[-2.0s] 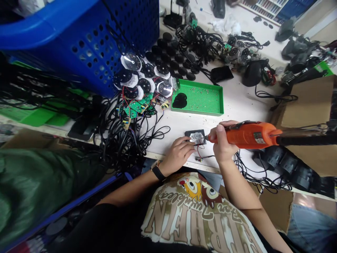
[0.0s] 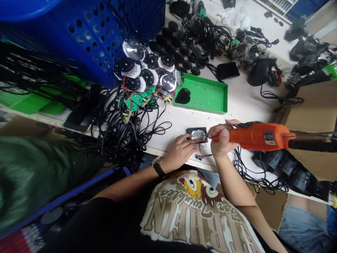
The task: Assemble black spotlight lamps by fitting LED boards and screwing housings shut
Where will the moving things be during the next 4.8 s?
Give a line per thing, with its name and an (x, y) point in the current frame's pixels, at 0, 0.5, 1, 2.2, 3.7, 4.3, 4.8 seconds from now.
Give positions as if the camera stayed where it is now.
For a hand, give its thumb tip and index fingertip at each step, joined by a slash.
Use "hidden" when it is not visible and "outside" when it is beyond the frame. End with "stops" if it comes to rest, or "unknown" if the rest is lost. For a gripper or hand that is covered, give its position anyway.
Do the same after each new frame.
orange electric screwdriver: (254, 137) (236, 135) (249, 130) (234, 128) (263, 151) (268, 155) (228, 131)
left hand: (196, 150)/(198, 149) (196, 149)/(198, 149) (196, 149)/(198, 150) (195, 146)/(196, 144) (195, 143)/(193, 143) (199, 145)/(195, 139) (197, 141)/(196, 130)
right hand: (223, 129)/(226, 124) (203, 129)/(209, 125) (227, 125)/(231, 118) (210, 125)/(210, 120) (224, 144)/(226, 133) (226, 144)/(227, 133) (200, 130)/(199, 126)

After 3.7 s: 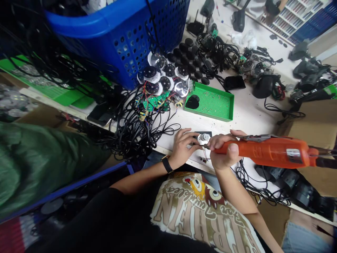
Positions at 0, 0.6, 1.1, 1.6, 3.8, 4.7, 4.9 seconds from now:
orange electric screwdriver: (266, 151) (271, 155) (237, 135) (238, 135) (225, 119) (256, 114) (256, 114)
white LED module with wires: (203, 139) (204, 139) (201, 140) (201, 140) (205, 137) (207, 145) (223, 151)
left hand: (201, 146)/(199, 145) (204, 147)/(202, 141) (203, 144)/(202, 133) (203, 143)/(202, 134) (204, 137)/(204, 136) (205, 145)/(211, 135) (211, 145)/(215, 138)
right hand: (231, 144)/(234, 135) (233, 144)/(235, 135) (209, 132)/(207, 129) (211, 132)/(211, 127) (225, 121)/(224, 117) (239, 153)/(262, 140) (231, 164)/(246, 151)

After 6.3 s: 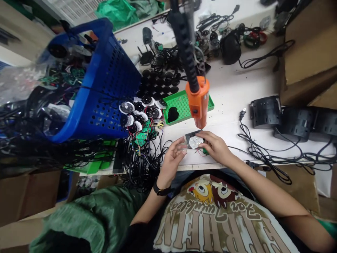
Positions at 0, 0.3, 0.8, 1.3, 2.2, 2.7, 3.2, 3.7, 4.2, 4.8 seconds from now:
black perforated lens disc: hidden hidden hidden (174, 115) (183, 146) (179, 143) (182, 139) (183, 141) stops
left hand: (187, 150)/(184, 139) (169, 130)/(173, 126) (181, 115)/(178, 112) (177, 115)/(174, 115) (188, 152)/(182, 135) (185, 149)/(178, 134) (184, 144)/(180, 132) (188, 146)/(182, 132) stops
right hand: (200, 143)/(195, 135) (200, 142)/(196, 134) (212, 145)/(208, 137) (205, 144)/(201, 138) (186, 144)/(189, 148) (210, 129)/(229, 114) (202, 90)/(198, 82) (199, 98)/(190, 99) (205, 105)/(194, 106) (227, 92)/(221, 79)

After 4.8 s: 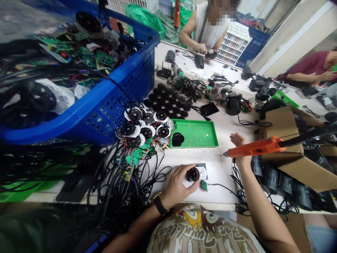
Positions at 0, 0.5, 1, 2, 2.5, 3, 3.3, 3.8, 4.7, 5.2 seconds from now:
orange electric screwdriver: (255, 148) (235, 125) (257, 140) (290, 197) (289, 198) (292, 193) (289, 195) (273, 187) (266, 191) (265, 188)
black perforated lens disc: (193, 174) (192, 171) (192, 172) (204, 190) (203, 189) (201, 174) stops
left hand: (196, 179)/(195, 167) (193, 176)/(192, 163) (195, 178)/(194, 165) (203, 195)/(208, 182) (201, 195)/(208, 182) (202, 179)/(202, 166) (204, 177)/(204, 165) (204, 177)/(206, 169) (204, 178)/(205, 173) (203, 179)/(206, 172)
right hand: (242, 143)/(237, 130) (219, 124)/(223, 119) (239, 135)/(236, 132) (258, 189)/(254, 178) (253, 187)/(252, 178) (263, 180)/(258, 170) (254, 181)/(253, 172) (240, 174)/(239, 166) (231, 176)/(230, 169) (227, 174)/(225, 167)

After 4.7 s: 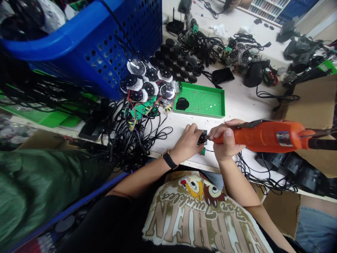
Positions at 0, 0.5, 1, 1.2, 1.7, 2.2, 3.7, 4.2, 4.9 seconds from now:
orange electric screwdriver: (261, 136) (260, 133) (263, 104) (261, 103) stops
white LED module with wires: hidden hidden (200, 139) (206, 139) (221, 153) (232, 163) (234, 160) (236, 160) (224, 143)
black perforated lens disc: (203, 138) (202, 138) (203, 138) (203, 135) (219, 147) (231, 156) (233, 153) (234, 153) (223, 136)
left hand: (202, 142)/(204, 138) (201, 142)/(204, 137) (202, 144)/(203, 133) (209, 145)/(203, 136) (222, 155)/(212, 150) (228, 171)/(222, 156) (236, 169)/(219, 151) (230, 167)/(221, 151) (223, 146)/(211, 138)
right hand: (226, 129)/(228, 125) (222, 128)/(222, 124) (233, 114)/(246, 104) (231, 134)/(242, 124) (227, 158)/(226, 158) (235, 162)/(243, 154) (237, 163)/(244, 153) (235, 152)/(236, 141) (228, 150)/(227, 150)

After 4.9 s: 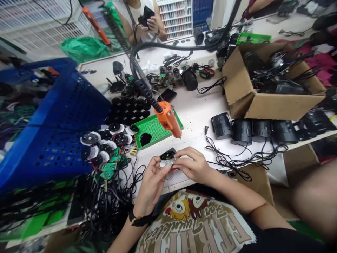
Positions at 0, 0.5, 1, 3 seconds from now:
white LED module with wires: (167, 162) (175, 153) (193, 153) (195, 147)
black perforated lens disc: (167, 155) (174, 146) (193, 145) (196, 142)
left hand: (170, 164)/(164, 160) (178, 154)/(168, 152) (190, 162)/(185, 152) (199, 150)/(195, 145)
right hand: (176, 165)/(173, 166) (186, 154)/(183, 154) (205, 151)/(202, 154) (206, 151)/(201, 149)

